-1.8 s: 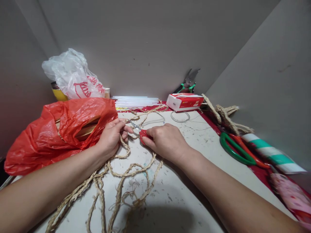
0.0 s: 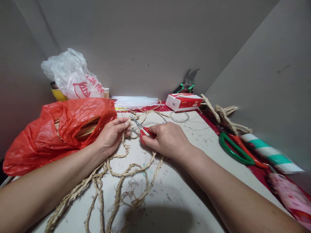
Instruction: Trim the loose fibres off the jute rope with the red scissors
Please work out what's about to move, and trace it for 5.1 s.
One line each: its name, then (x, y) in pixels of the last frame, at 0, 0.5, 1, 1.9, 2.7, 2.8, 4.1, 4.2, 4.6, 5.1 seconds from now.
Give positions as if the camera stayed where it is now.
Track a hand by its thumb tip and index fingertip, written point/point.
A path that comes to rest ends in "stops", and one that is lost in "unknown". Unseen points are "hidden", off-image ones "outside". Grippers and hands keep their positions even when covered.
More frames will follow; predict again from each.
small red-handled scissors: (141, 128) (148, 119) (147, 112) (140, 124) (141, 125) (140, 126) (138, 127) (138, 126) (139, 125) (142, 122)
braided jute rope: (117, 175) (118, 175) (119, 181) (117, 175) stops
left hand: (131, 125)/(129, 121) (133, 125)/(132, 121) (146, 135)/(140, 137) (126, 123)/(124, 123) (128, 124)/(125, 123) (128, 124)/(124, 124) (128, 125)/(127, 124) (128, 125)/(127, 124) (128, 123)/(127, 122) (128, 124)/(128, 121)
right hand: (145, 136)/(153, 141) (143, 126)/(151, 137) (143, 120)/(146, 126) (144, 130)/(148, 129) (143, 130)/(148, 127) (142, 131)/(149, 130) (141, 132)/(150, 135) (140, 131)/(151, 135) (142, 130)/(151, 134) (144, 128)/(153, 131)

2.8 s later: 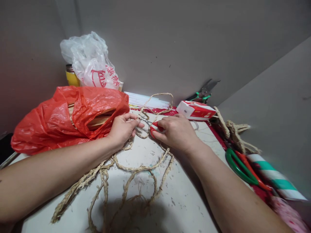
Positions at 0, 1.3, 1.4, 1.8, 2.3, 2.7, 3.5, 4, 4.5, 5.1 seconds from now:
small red-handled scissors: (151, 125) (149, 126) (150, 125) (151, 124) (155, 122) (150, 125) (149, 124) (150, 122) (161, 115) (173, 108)
left hand: (141, 121)/(138, 120) (141, 122)/(140, 121) (141, 122)/(140, 120) (142, 120)/(140, 118) (142, 121)/(141, 118) (142, 120)/(140, 117) (143, 118)/(140, 117) (143, 118)/(140, 116) (154, 125)/(153, 121) (158, 127)/(157, 131)
right hand: (153, 131)/(159, 131) (151, 131)/(160, 136) (151, 130)/(161, 136) (153, 129)/(162, 135) (156, 128)/(164, 133) (152, 130)/(161, 134) (152, 128)/(159, 133) (153, 128)/(159, 133) (153, 116)/(155, 122) (164, 111)/(166, 116)

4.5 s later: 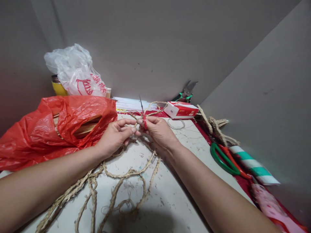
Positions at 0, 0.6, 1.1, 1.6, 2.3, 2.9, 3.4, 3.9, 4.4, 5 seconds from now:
small red-handled scissors: (144, 118) (154, 111) (159, 109) (141, 124) (139, 125) (138, 127) (147, 114) (153, 112) (157, 108) (156, 109)
left hand: (138, 129)/(138, 125) (142, 131)/(142, 134) (140, 129)/(143, 131) (132, 124)/(131, 123) (127, 123)/(128, 121) (125, 122)/(126, 120) (131, 129)/(133, 122) (134, 127)/(135, 126) (141, 134)/(141, 130) (142, 136)/(144, 133)
right hand: (137, 120)/(140, 126) (146, 115)/(149, 120) (149, 113)/(152, 117) (143, 130)/(148, 131) (141, 131)/(146, 130) (140, 132)/(147, 137) (142, 118)/(146, 126) (145, 114)/(145, 118) (147, 112)/(149, 118) (149, 110)/(152, 120)

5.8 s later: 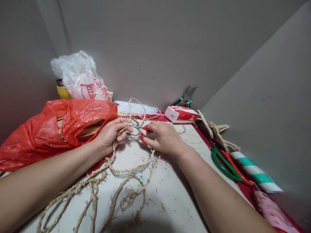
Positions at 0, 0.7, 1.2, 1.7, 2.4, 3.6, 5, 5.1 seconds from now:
right hand: (144, 137)/(147, 135) (145, 137)/(150, 138) (143, 137)/(148, 139) (144, 134)/(150, 140) (143, 137)/(150, 141) (145, 137)/(151, 140) (144, 132)/(149, 138) (145, 131)/(151, 137)

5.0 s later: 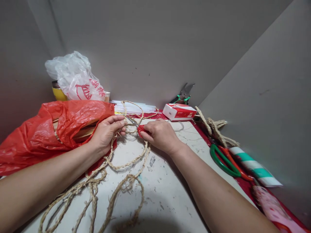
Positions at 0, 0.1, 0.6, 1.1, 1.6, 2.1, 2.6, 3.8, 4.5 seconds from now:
small red-handled scissors: (138, 127) (140, 126) (141, 127) (140, 128) (141, 127) (139, 128) (138, 131) (138, 129) (146, 115)
braided jute rope: (115, 168) (115, 168) (115, 168) (115, 169) (115, 167) (114, 169) (115, 169) (115, 171) (117, 175)
left hand: (127, 124)/(124, 119) (126, 123)/(125, 119) (125, 125)/(125, 117) (125, 122)/(126, 117) (125, 122)/(123, 117) (126, 126)/(124, 121) (125, 128)/(123, 122) (126, 124)/(124, 123) (135, 127)/(133, 126)
right hand: (141, 131)/(147, 137) (142, 130)/(148, 136) (143, 132)/(146, 131) (142, 132)/(146, 135) (142, 132)/(147, 135) (141, 134)/(143, 132) (140, 135)/(145, 138) (141, 135)/(147, 139) (139, 118)/(144, 129)

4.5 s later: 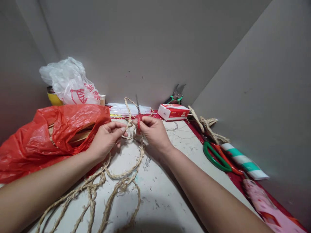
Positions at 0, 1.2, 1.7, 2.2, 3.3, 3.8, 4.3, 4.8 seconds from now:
small red-handled scissors: (139, 117) (204, 90) (227, 87) (196, 92) (153, 119) (151, 125) (148, 124) (151, 124)
braided jute rope: (113, 177) (138, 153) (114, 139) (113, 161) (98, 179) (108, 185) (107, 178) (106, 177)
left hand: (129, 129)/(127, 129) (137, 145)/(134, 148) (70, 117)/(67, 122) (29, 173)/(72, 121) (136, 125)/(140, 129) (135, 141)/(142, 139) (138, 137)/(141, 139) (133, 132)/(134, 133)
right hand: (133, 120)/(138, 130) (193, 87)/(189, 97) (215, 82)/(209, 93) (191, 87)/(185, 97) (144, 120)/(145, 130) (141, 128)/(145, 137) (141, 128)/(144, 134) (141, 129)/(144, 138)

